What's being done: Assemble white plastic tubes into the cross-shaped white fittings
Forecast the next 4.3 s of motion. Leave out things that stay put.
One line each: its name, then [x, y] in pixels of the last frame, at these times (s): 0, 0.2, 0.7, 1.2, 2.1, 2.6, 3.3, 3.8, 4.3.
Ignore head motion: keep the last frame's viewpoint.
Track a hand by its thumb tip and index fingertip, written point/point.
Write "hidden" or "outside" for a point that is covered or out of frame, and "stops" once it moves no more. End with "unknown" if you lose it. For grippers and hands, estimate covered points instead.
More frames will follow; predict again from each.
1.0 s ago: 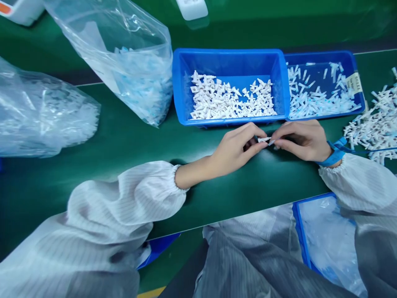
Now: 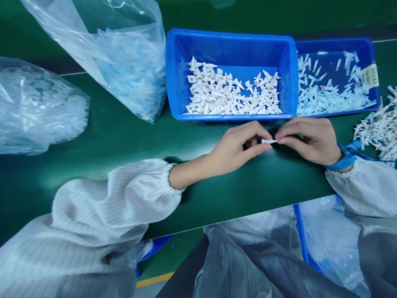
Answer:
white cross-shaped fitting: [267, 142] [266, 141] [264, 140] [262, 138] [260, 134] [271, 139] [270, 144] [269, 146] [268, 140]
small white plastic tube: [275, 141] [274, 142] [272, 141] [269, 136] [267, 133] [279, 138] [278, 143] [276, 146] [275, 139]
left hand: [276, 149]/[270, 144] [276, 148]/[268, 145] [277, 145]/[265, 144] [274, 142]/[264, 144] [265, 136]/[263, 142] [276, 144]/[274, 139] [281, 151]/[273, 149] [275, 151]/[272, 152] [270, 144]/[270, 144]
right hand: [278, 140]/[272, 144] [276, 140]/[270, 145] [273, 141]/[268, 145] [270, 135]/[264, 141] [267, 133]/[263, 135] [281, 142]/[275, 142] [278, 146]/[276, 152] [277, 145]/[274, 154] [274, 138]/[271, 147]

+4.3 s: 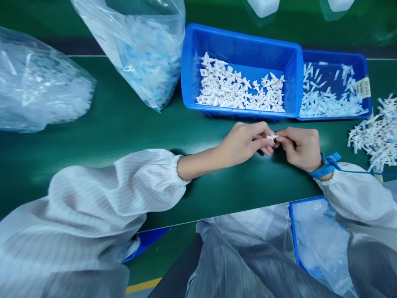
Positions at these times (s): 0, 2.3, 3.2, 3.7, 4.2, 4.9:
right hand: [277, 136]/[273, 144] [319, 88]/[319, 91] [309, 84]/[302, 81] [304, 98]/[290, 99] [281, 141]/[272, 137] [279, 144]/[275, 146]

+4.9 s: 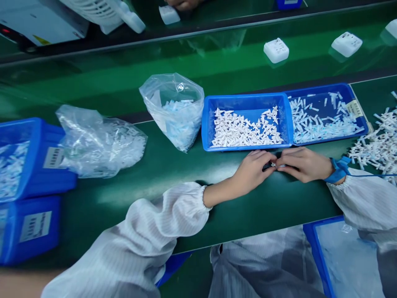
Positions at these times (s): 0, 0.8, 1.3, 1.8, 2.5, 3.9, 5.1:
white cross-shaped fitting: [273, 165] hidden hidden hidden [273, 163] [271, 156] [273, 161]
left hand: [274, 167]/[274, 165] [273, 166]/[268, 167] [270, 165]/[263, 164] [268, 165]/[263, 164] [277, 164]/[274, 166] [276, 159]/[275, 156] [277, 163]/[276, 161]
right hand: [280, 169]/[278, 170] [270, 164]/[264, 163] [266, 161]/[258, 161] [268, 164]/[263, 165] [278, 162]/[274, 163] [277, 156]/[272, 156] [282, 158]/[278, 162]

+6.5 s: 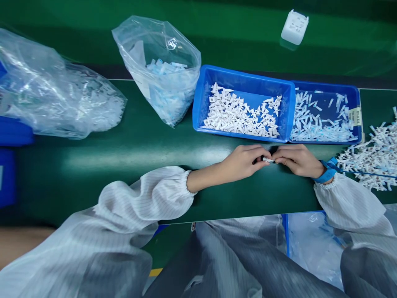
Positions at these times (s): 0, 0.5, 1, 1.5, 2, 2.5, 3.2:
white cross-shaped fitting: [267, 160] [266, 158] [267, 158] [264, 154] [263, 155] [259, 156] [257, 157]
small white plastic tube: [273, 161] [272, 159] [273, 158] [269, 154] [267, 154] [262, 155] hidden
left hand: [270, 163]/[270, 160] [270, 161]/[270, 158] [271, 162]/[270, 161] [265, 156]/[265, 157] [264, 155]/[262, 158] [260, 157]/[258, 158] [259, 157]/[257, 159]
right hand: [276, 161]/[271, 163] [277, 159]/[272, 162] [275, 157]/[272, 161] [271, 154]/[268, 156] [269, 154]/[265, 157] [266, 156]/[260, 160] [265, 154]/[260, 160]

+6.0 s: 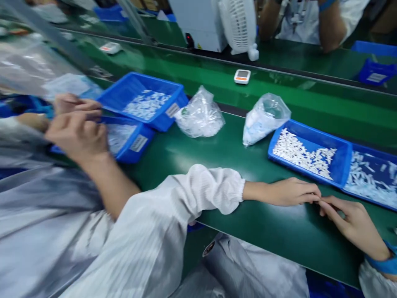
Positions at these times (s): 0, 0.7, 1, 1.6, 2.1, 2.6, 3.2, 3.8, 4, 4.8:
small white plastic tube: hidden hidden hidden hidden [363, 197] [339, 206] [329, 211] [339, 191] [344, 192] [320, 198]
left hand: [321, 202]/[320, 202] [321, 158]/[319, 153] [322, 163]/[325, 163] [315, 156]/[313, 152] [325, 214]/[318, 209] [315, 202]/[310, 199] [311, 195]/[313, 195] [312, 196]/[312, 197] [314, 197]/[313, 198] [320, 200]/[310, 197]

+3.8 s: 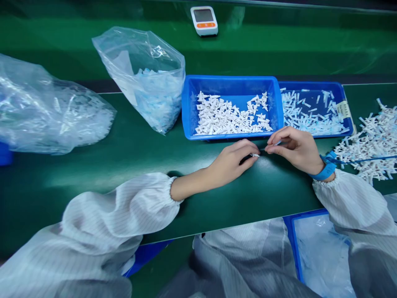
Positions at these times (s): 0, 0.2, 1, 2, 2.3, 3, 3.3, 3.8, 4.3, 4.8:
small white plastic tube: [277, 143] [280, 143] [261, 159] [264, 158] [263, 156] [263, 158] [262, 157] [259, 153] [255, 152] [253, 151]
left hand: [257, 158]/[260, 158] [258, 158]/[260, 158] [260, 161]/[253, 161] [256, 160]/[258, 159] [256, 159]/[258, 159] [257, 159]/[258, 160] [257, 158]/[256, 159] [253, 150]/[250, 154] [252, 147]/[246, 152] [247, 146]/[243, 151]
right hand: [265, 151]/[271, 145] [267, 151]/[271, 150] [264, 160]/[261, 162] [264, 159]/[261, 158] [265, 158]/[261, 158] [262, 161]/[258, 163] [260, 160]/[255, 160] [255, 154]/[252, 155] [252, 153]/[249, 155] [251, 152]/[246, 152]

